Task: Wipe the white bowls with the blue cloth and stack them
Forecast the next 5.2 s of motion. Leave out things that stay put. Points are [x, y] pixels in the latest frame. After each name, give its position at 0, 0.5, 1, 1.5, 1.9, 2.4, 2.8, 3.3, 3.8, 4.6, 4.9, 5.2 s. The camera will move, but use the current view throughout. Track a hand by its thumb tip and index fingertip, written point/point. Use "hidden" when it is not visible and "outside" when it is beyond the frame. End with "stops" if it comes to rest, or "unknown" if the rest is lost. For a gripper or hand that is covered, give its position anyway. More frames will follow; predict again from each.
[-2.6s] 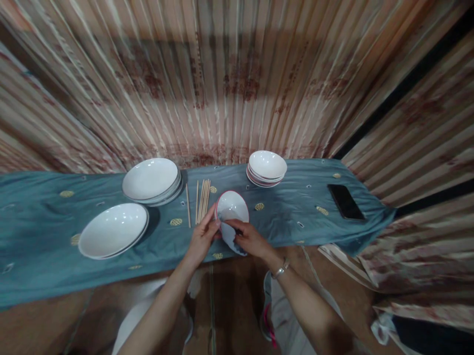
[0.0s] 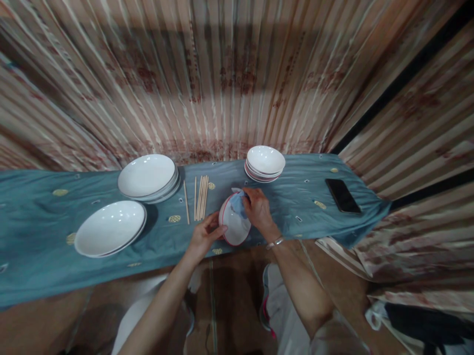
white bowl with red rim: [235, 220] [233, 215] [222, 206] [226, 207] stops
blue cloth: [238, 202] [239, 205] [237, 214] [236, 213] [229, 209] [226, 220] [220, 221] [219, 207] [225, 219] [223, 217] [221, 205] [223, 210]
left hand: [227, 225]/[224, 213] [225, 223]/[223, 215] [218, 217]/[213, 209] [222, 218]/[216, 210] [223, 220]/[218, 211] [221, 219]/[216, 209] [219, 216]/[210, 202] [221, 220]/[212, 202] stops
right hand: [244, 197]/[239, 190] [246, 200]/[245, 195] [243, 211]/[242, 210] [242, 206]/[240, 198] [237, 209]/[231, 209] [233, 222]/[228, 226] [223, 222]/[210, 218] [225, 216]/[218, 205] [232, 221]/[225, 223] [221, 218]/[210, 210] [225, 216]/[216, 202] [229, 217]/[221, 211]

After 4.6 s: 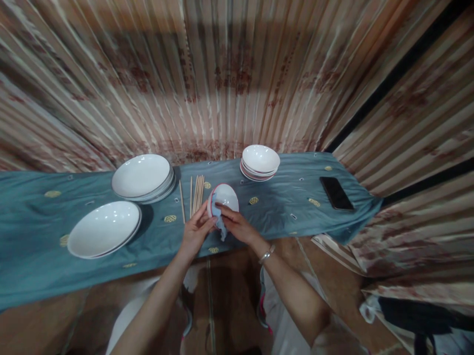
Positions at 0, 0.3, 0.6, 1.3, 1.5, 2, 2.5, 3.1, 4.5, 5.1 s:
white bowl with red rim: [224, 205] [224, 206] [222, 206] [225, 209] [224, 209] [225, 212] [218, 209] [215, 201] [206, 208] [202, 207]
blue cloth: [218, 216] [217, 205] [218, 209] [224, 225] [227, 221] [233, 210] [245, 192] [202, 202] [225, 200] [215, 206]
left hand: [219, 218]/[211, 200] [219, 220]/[210, 201] [218, 219]/[209, 201] [215, 222]/[211, 207] [216, 221]/[204, 203] [223, 220]/[218, 201] [218, 213]/[213, 212] [203, 208]/[204, 205] [190, 202]/[201, 197] [187, 207]/[198, 197]
right hand: [217, 217]/[206, 209] [220, 215]/[212, 201] [224, 216]/[217, 210] [221, 231]/[216, 229] [225, 227]/[222, 229] [230, 215]/[230, 216] [248, 193]/[243, 189] [204, 219]/[199, 199] [227, 199]/[221, 195] [209, 223]/[220, 202]

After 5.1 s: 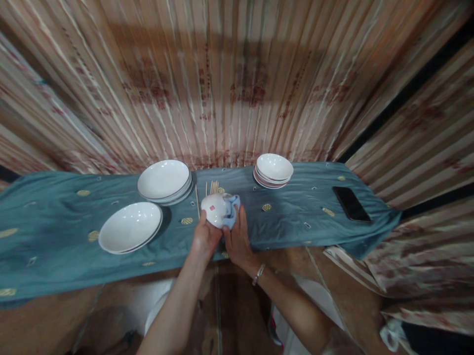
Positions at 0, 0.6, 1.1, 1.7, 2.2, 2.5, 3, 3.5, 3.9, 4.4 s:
white bowl with red rim: [218, 210] [228, 205] [237, 212] [243, 213] [241, 209] [235, 210] [226, 213] [223, 211] [221, 209] [229, 206]
blue cloth: [232, 210] [222, 213] [233, 199] [254, 193] [257, 198] [252, 203] [245, 209] [238, 214] [232, 218] [222, 218]
left hand: [205, 209]/[214, 201] [210, 207]/[223, 204] [229, 209]/[235, 207] [239, 212]/[241, 214] [232, 208]/[235, 210] [221, 205]/[228, 203] [210, 210]/[217, 203] [207, 209]/[215, 203] [205, 209]/[214, 202] [213, 211]/[217, 203]
right hand: [226, 226]/[237, 206] [222, 231]/[217, 213] [233, 215]/[231, 195] [254, 195]/[246, 191] [254, 192]/[246, 195] [252, 196]/[242, 197] [245, 207]/[240, 201] unknown

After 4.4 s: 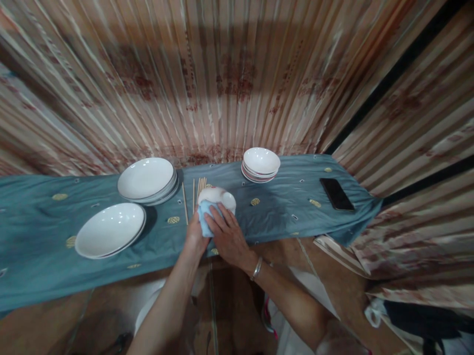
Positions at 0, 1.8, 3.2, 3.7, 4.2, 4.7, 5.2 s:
blue cloth: [208, 216] [238, 202] [215, 213] [224, 203] [228, 208] [228, 207] [232, 208]
left hand: [200, 209]/[203, 201] [202, 206]/[207, 198] [198, 208]/[208, 199] [203, 201]/[210, 193] [202, 202]/[209, 195] [208, 200]/[214, 199] [207, 201]/[212, 200]
right hand: [215, 231]/[204, 216] [237, 196]/[229, 198] [225, 226]/[215, 208] [223, 221]/[223, 199] [227, 222]/[227, 206] [228, 223]/[230, 200] [229, 218]/[233, 205]

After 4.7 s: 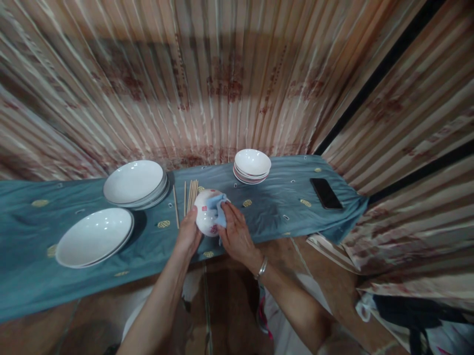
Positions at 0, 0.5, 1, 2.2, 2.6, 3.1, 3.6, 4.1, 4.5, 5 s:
blue cloth: [218, 210] [222, 210] [218, 216] [218, 211] [223, 209] [219, 215] [224, 209] [224, 214] [219, 216] [239, 206]
right hand: [219, 226]/[221, 203] [220, 221]/[223, 207] [221, 228]/[220, 209] [220, 226]/[219, 206] [221, 221]/[223, 206] [220, 228]/[219, 208] [223, 220]/[224, 204] [225, 225]/[223, 210] [223, 229]/[220, 210] [243, 201]/[237, 207]

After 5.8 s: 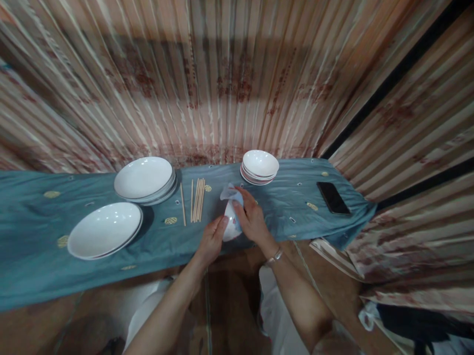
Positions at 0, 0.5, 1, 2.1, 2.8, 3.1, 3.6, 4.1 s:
white bowl with red rim: [233, 219] [225, 215] [217, 211] [225, 198] [261, 158] [266, 156] [261, 160] [260, 159]
blue cloth: [233, 197] [242, 203] [239, 212] [238, 224] [264, 189] [269, 184] [265, 183] hidden
left hand: [231, 218]/[232, 222] [214, 209]/[219, 212] [203, 207]/[207, 202] [202, 206]/[195, 196] [246, 166]/[241, 159] [250, 162]/[249, 157] stops
right hand: [236, 202]/[231, 190] [242, 194]/[238, 204] [240, 220]/[237, 201] [241, 210]/[241, 219] [273, 171]/[266, 185] [277, 168]/[274, 184] [272, 168]/[269, 183] unknown

